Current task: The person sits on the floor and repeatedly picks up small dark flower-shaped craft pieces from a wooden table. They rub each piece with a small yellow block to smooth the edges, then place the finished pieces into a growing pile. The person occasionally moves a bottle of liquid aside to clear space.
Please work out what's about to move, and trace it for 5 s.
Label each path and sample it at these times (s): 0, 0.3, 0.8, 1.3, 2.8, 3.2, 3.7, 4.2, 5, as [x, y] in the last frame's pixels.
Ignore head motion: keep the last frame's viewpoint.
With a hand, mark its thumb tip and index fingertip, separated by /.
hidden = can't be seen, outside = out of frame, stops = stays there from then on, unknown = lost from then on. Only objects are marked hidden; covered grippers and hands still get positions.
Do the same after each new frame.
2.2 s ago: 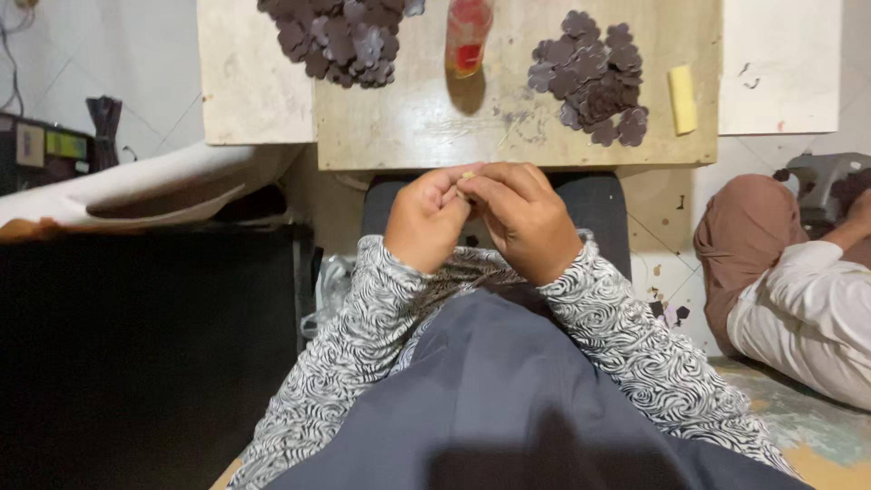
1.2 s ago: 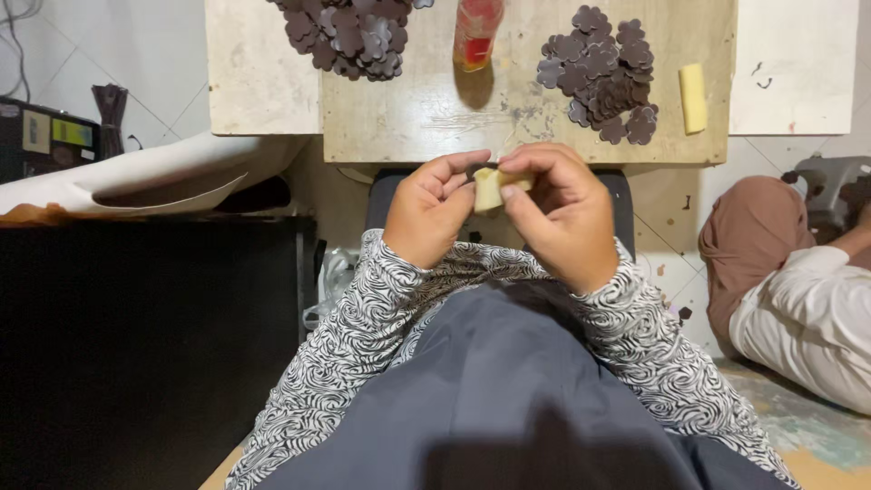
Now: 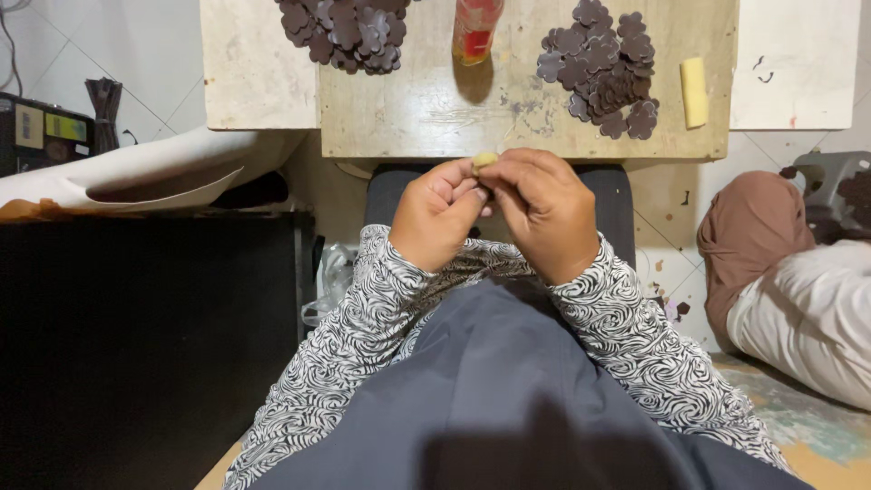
dark brown flower-shaped piece: [482, 184] [487, 185] [481, 174] [475, 164] [476, 171] [474, 173] [479, 172] [476, 168] [463, 156]
small pale yellow sponge: [485, 162] [477, 177] [467, 180] [492, 179] [502, 166] [496, 165] [496, 156] [512, 145] [503, 158]
left hand: [479, 186]/[497, 161] [479, 182]/[497, 170] [477, 189]/[496, 157] [463, 170]/[483, 151] [472, 172]/[490, 146] [465, 175]/[483, 154] [468, 177]/[484, 151] [465, 168]/[473, 152] [469, 160]/[478, 155]
right hand: [492, 179]/[491, 165] [506, 187]/[493, 167] [492, 190]/[489, 174] [497, 180]/[495, 164] [509, 175]/[516, 157] [512, 173]/[512, 158] [505, 169]/[515, 159] [521, 162]/[527, 149] [512, 163]/[513, 137]

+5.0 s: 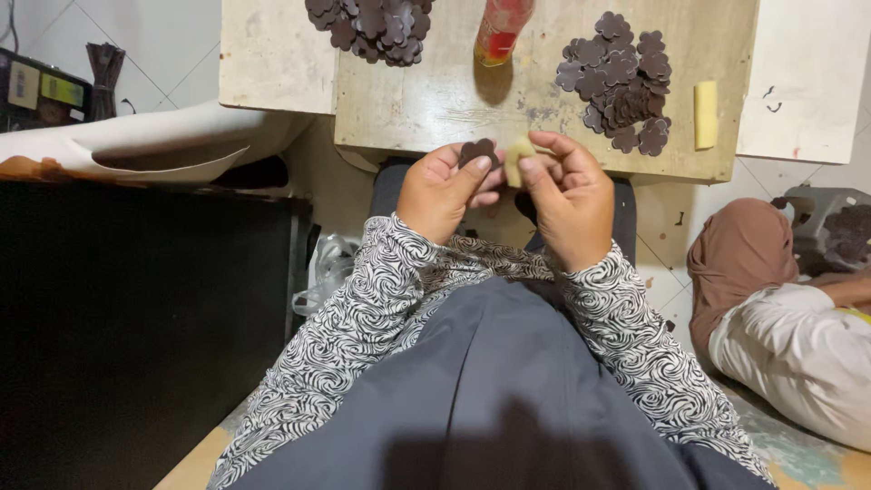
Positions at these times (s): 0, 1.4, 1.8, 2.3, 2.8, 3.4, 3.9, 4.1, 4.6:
dark brown flower-shaped piece: [478, 155] [488, 189] [488, 190] [487, 182] [479, 169] [486, 178] [493, 170] [484, 175] [491, 186]
small pale yellow sponge: [519, 161] [496, 161] [495, 165] [516, 158] [507, 163] [501, 157] [509, 183] [500, 181] [506, 167]
left hand: [483, 160]/[492, 155] [489, 191]/[509, 173] [483, 192]/[502, 172] [466, 181]/[490, 177] [454, 179]/[476, 174] [470, 177]/[491, 168] [482, 187]/[485, 156] [478, 182]/[490, 158] [484, 195]/[500, 170]
right hand: [527, 166]/[530, 140] [509, 182]/[504, 163] [509, 182]/[502, 161] [522, 167]/[518, 151] [514, 178]/[511, 161] [515, 177]/[511, 157] [515, 183]/[510, 172] [507, 181]/[500, 170] [516, 176]/[513, 162]

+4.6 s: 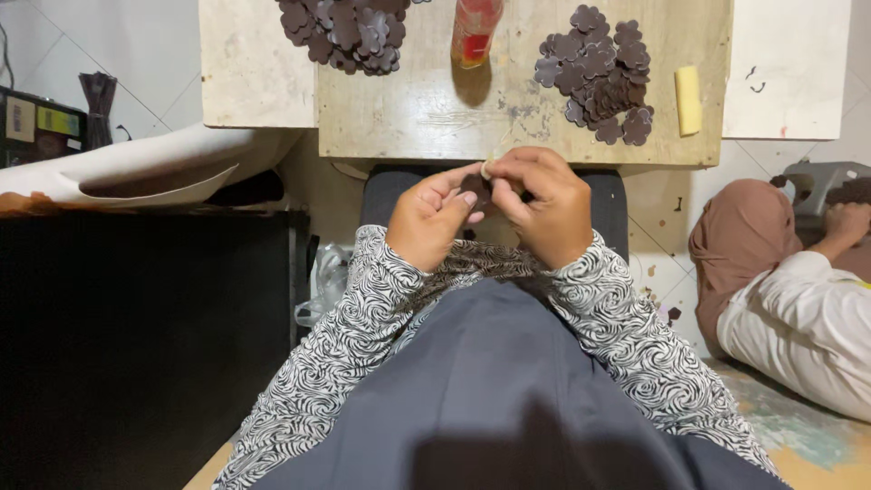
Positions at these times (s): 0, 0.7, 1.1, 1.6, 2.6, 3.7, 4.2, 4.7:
dark brown flower-shaped piece: [476, 188] [453, 154] [375, 57] hidden hidden hidden hidden hidden
small pale yellow sponge: [487, 169] [534, 211] [533, 204] [528, 209] [543, 234] [561, 236] [574, 244] [558, 223]
left hand: [470, 197]/[484, 171] [448, 172]/[457, 161] [382, 61]/[374, 55] [446, 120]/[399, 72] [459, 241]/[441, 199] [449, 258]/[429, 271] [448, 261]/[427, 271] [444, 230]/[430, 242]
right hand: [498, 177]/[494, 162] [540, 207]/[531, 194] [534, 192]/[524, 179] [528, 193]/[507, 185] [543, 217]/[526, 210] [560, 216]/[551, 204] [571, 227]/[561, 215] [554, 210]/[553, 197]

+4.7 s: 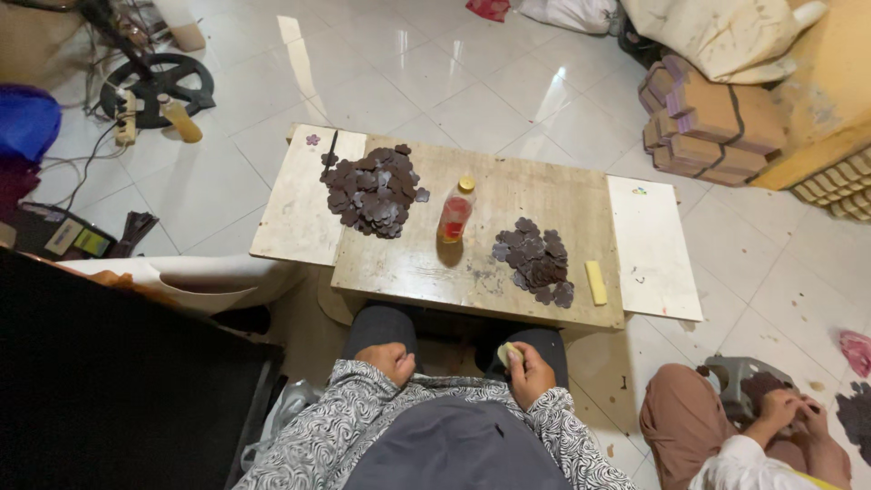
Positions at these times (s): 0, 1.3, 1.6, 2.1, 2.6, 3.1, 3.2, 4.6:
small pale yellow sponge: [508, 354] [499, 332] [498, 336] [496, 333] [488, 231] [466, 176] [464, 176] hidden
plastic bottle with red label and yellow cap: [456, 214] [456, 214] [456, 214] [456, 214] [456, 214] [456, 210] [455, 209] [569, 218]
left hand: [417, 352]/[404, 362] [418, 322]/[410, 322] [430, 318]/[417, 323] [431, 265]/[422, 247] [463, 240]/[432, 199] [470, 225]/[438, 190] [469, 222]/[442, 190] [457, 261]/[437, 228]
right hand: [504, 342]/[504, 334] [496, 323]/[498, 314] [495, 324]/[497, 317] [495, 326]/[497, 320] [489, 231]/[494, 213] [466, 190]/[463, 171] [464, 195]/[461, 173] [561, 222]/[551, 211]

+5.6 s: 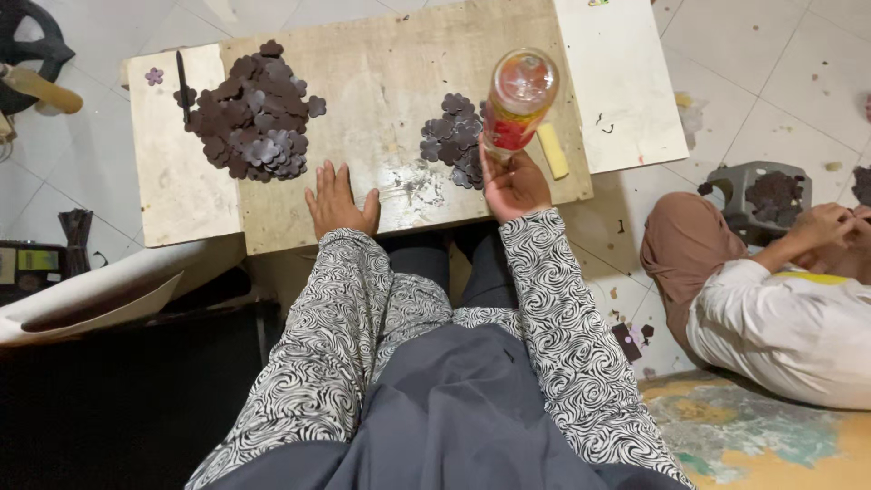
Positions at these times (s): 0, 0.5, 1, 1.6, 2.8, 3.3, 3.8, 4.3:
plastic bottle with red label and yellow cap: [517, 105] [483, 119] [455, 123] [446, 129] [443, 132] [455, 126] [452, 129] [436, 132]
right hand: [507, 119]/[493, 104] [471, 125]/[448, 117] [436, 122]/[410, 124] [428, 132]/[409, 126] [411, 134]/[395, 131] [415, 145]/[403, 137] [414, 140]/[401, 137] [421, 132]/[394, 135]

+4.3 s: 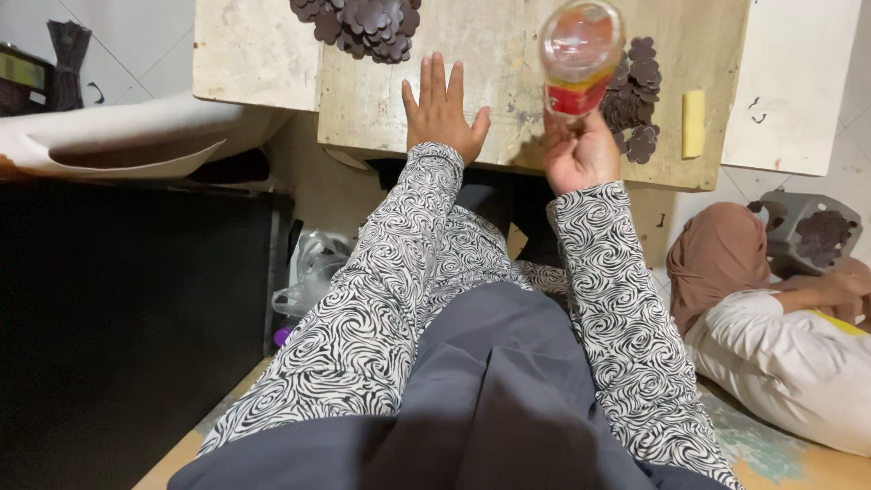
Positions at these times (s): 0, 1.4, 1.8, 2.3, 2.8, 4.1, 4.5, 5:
small pale yellow sponge: hidden hidden outside outside [598, 116] [612, 190] stops
plastic bottle with red label and yellow cap: [580, 61] hidden outside [501, 13] [511, 7] stops
left hand: [488, 103]/[456, 45] [488, 112]/[460, 53] [486, 112]/[459, 53] [488, 112]/[460, 53] [490, 110]/[462, 52] [702, 326]/[721, 304] [713, 311]/[732, 289] [817, 280]/[845, 263]

